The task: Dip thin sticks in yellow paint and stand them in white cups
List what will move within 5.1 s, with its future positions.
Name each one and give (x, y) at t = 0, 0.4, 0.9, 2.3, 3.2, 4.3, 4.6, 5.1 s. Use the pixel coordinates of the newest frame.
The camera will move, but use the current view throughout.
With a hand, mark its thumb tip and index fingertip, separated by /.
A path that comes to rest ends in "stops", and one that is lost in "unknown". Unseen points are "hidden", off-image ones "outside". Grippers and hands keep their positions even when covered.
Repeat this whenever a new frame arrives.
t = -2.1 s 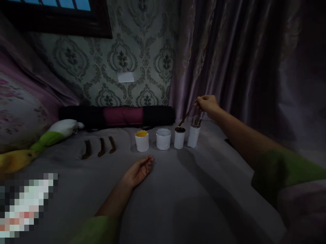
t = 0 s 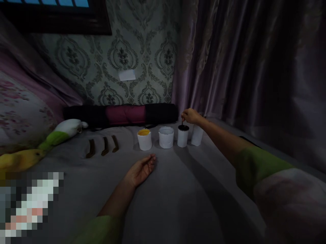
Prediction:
right hand: (182, 115)/(181, 119) (181, 117)/(180, 121) (181, 117)/(180, 121) (191, 111)/(189, 115) (188, 130)/(186, 136) (169, 144)/(166, 150) stops

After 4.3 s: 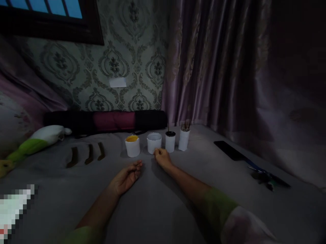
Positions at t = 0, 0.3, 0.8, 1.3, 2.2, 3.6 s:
left hand: (138, 169)/(140, 162) (138, 169)/(140, 162) (138, 168)/(140, 162) (138, 168)/(140, 162) (139, 168)/(140, 162) (128, 164)/(128, 160)

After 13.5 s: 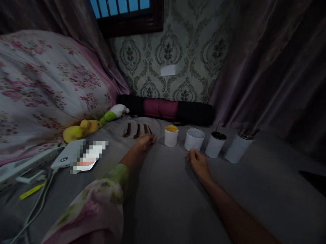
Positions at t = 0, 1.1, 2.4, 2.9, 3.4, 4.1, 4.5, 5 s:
thin golden stick: (150, 130) (157, 139) (167, 134) (178, 138) (186, 143) (185, 154) (184, 154) (190, 145)
left hand: (154, 137)/(155, 136) (162, 145)/(164, 143) (172, 153)/(174, 149) (177, 160)/(180, 156) (177, 163)/(183, 160) (175, 164)/(182, 161) (179, 162)/(184, 164) (182, 166)/(185, 162)

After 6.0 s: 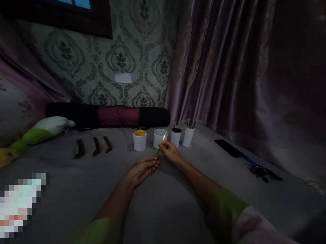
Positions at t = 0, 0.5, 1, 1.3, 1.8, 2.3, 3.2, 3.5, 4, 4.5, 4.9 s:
thin golden stick: (161, 144) (160, 147) (161, 144) (161, 144) (161, 144) (164, 141) (188, 120) (187, 118) (185, 116) (181, 119) (180, 121)
left hand: (157, 163)/(158, 159) (156, 162)/(157, 159) (156, 162)/(157, 159) (155, 162)/(156, 158) (155, 162)/(156, 159) (154, 161)/(156, 158) (146, 157)/(148, 154) stops
right hand: (160, 145)/(159, 147) (165, 133)/(163, 136) (167, 128)/(165, 131) (169, 127)/(166, 129) (169, 126)/(167, 129) (172, 125)/(171, 129) (197, 103)/(195, 108) (196, 100)/(195, 104) (191, 99)/(190, 104) (185, 105)/(183, 109) (183, 109)/(181, 113)

